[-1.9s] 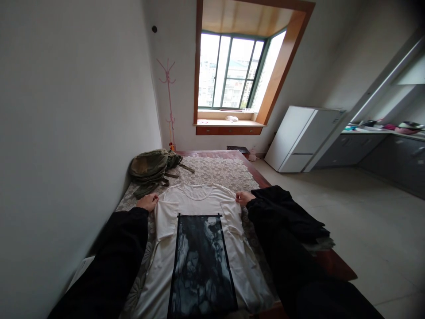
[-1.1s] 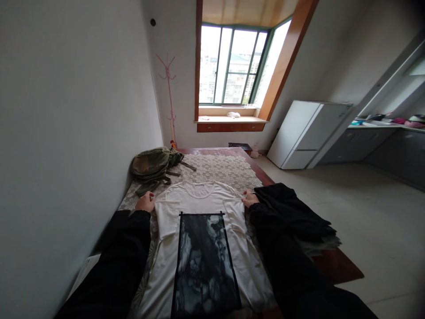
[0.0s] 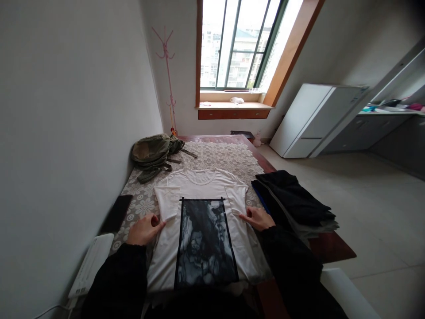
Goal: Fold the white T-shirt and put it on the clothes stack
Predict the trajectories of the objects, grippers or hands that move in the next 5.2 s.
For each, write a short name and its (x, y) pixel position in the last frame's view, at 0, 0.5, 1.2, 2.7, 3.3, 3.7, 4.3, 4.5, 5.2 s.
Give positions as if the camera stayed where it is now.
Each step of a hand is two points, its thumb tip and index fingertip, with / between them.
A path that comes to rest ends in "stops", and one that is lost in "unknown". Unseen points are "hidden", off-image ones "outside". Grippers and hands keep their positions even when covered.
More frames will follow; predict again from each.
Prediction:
left hand: (164, 223)/(156, 226) (151, 226)/(149, 229) (149, 228)/(150, 227) (183, 203)/(184, 203) (165, 188)/(163, 190) (170, 187)/(168, 187) (160, 228)/(164, 220) (163, 224)/(165, 222) (166, 226)/(170, 225)
right hand: (239, 217)/(249, 220) (253, 220)/(256, 223) (251, 222)/(248, 223) (225, 199)/(224, 201) (238, 186)/(240, 188) (238, 189)/(239, 189) (246, 217)/(243, 215) (246, 221)/(243, 218) (246, 217)/(244, 218)

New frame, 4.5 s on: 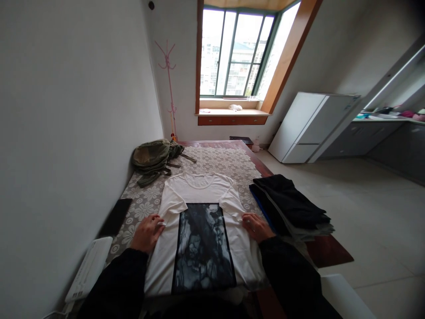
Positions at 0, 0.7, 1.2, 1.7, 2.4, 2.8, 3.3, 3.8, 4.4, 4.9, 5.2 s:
white T-shirt with dark print: (202, 229) (202, 229) (202, 229) (196, 229) (197, 229) (197, 229) (197, 228) (196, 229) (194, 229) (203, 226) (198, 220)
left hand: (162, 227)/(164, 224) (165, 229)/(169, 227) (160, 232)/(168, 224) (164, 230)/(168, 230) (162, 226)/(164, 226) (166, 234)/(166, 234) (161, 230)/(162, 229) (149, 228)/(151, 227) (146, 231)/(153, 226) (198, 221)/(197, 219) (224, 199)/(219, 198)
right hand: (244, 224)/(241, 221) (244, 220)/(242, 222) (235, 221)/(234, 220) (186, 207)/(189, 207) (186, 205)/(188, 205) (188, 206)/(190, 204) (189, 205)/(190, 206) (188, 205)/(191, 206) (186, 216)/(188, 211) (234, 235)/(230, 231) (240, 225)/(237, 222)

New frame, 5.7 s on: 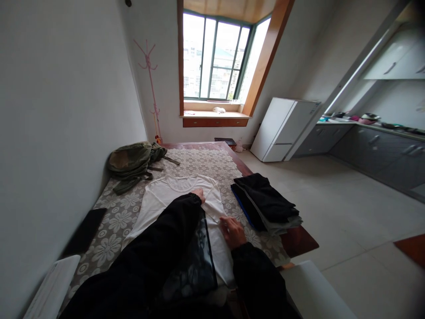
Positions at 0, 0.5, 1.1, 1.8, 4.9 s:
white T-shirt with dark print: (179, 223) (177, 221) (176, 219) (188, 229) (180, 259)
left hand: (207, 198)/(204, 194) (220, 187)/(216, 184) (220, 182)/(217, 181) (181, 197)/(181, 192) (96, 265)/(93, 245)
right hand: (226, 227)/(220, 219) (231, 224)/(229, 223) (237, 228)/(233, 228) (211, 198)/(215, 188) (254, 242)/(248, 237)

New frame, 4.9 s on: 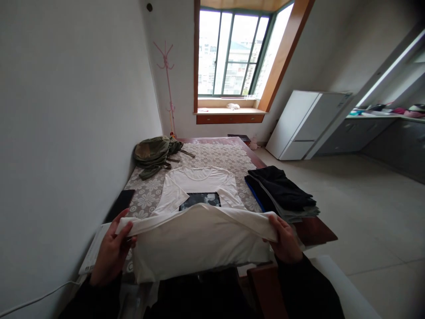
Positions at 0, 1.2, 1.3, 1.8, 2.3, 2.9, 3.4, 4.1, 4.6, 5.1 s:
white T-shirt with dark print: (201, 226) (198, 224) (198, 224) (202, 213) (201, 200) (200, 197) (200, 197) (200, 197) (200, 216) (199, 197)
left hand: (138, 221)/(132, 210) (147, 213)/(143, 214) (144, 214)/(140, 214) (137, 185)/(136, 184) (163, 167)/(163, 167) (170, 175)/(165, 171) (153, 225)/(149, 229) (152, 223)/(147, 230) (137, 240)/(126, 250) (150, 183)/(148, 184)
right hand: (267, 218)/(261, 217) (241, 200)/(244, 201) (249, 203)/(253, 204) (268, 185)/(270, 182) (231, 165)/(236, 165) (230, 173)/(233, 169) (251, 224)/(252, 225) (253, 218)/(255, 223) (265, 243)/(271, 251) (250, 183)/(253, 188)

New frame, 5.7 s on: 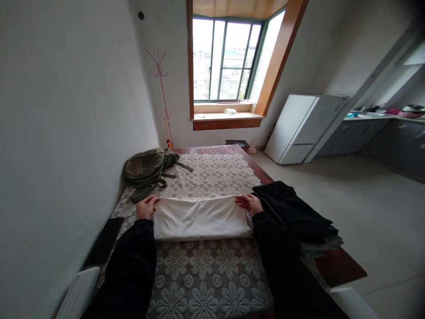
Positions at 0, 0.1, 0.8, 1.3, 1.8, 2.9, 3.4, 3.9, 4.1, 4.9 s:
left hand: (156, 197)/(156, 197) (155, 197)/(156, 197) (166, 200)/(163, 195) (195, 216)/(195, 204) (195, 215)/(195, 204) (168, 212)/(164, 202) (197, 217)/(197, 205) (197, 214)/(197, 201) stops
right hand: (240, 194)/(244, 196) (241, 194)/(245, 196) (232, 199)/(235, 193) (198, 214)/(197, 202) (198, 213)/(198, 202) (230, 204)/(235, 195) (202, 215)/(201, 204) stops

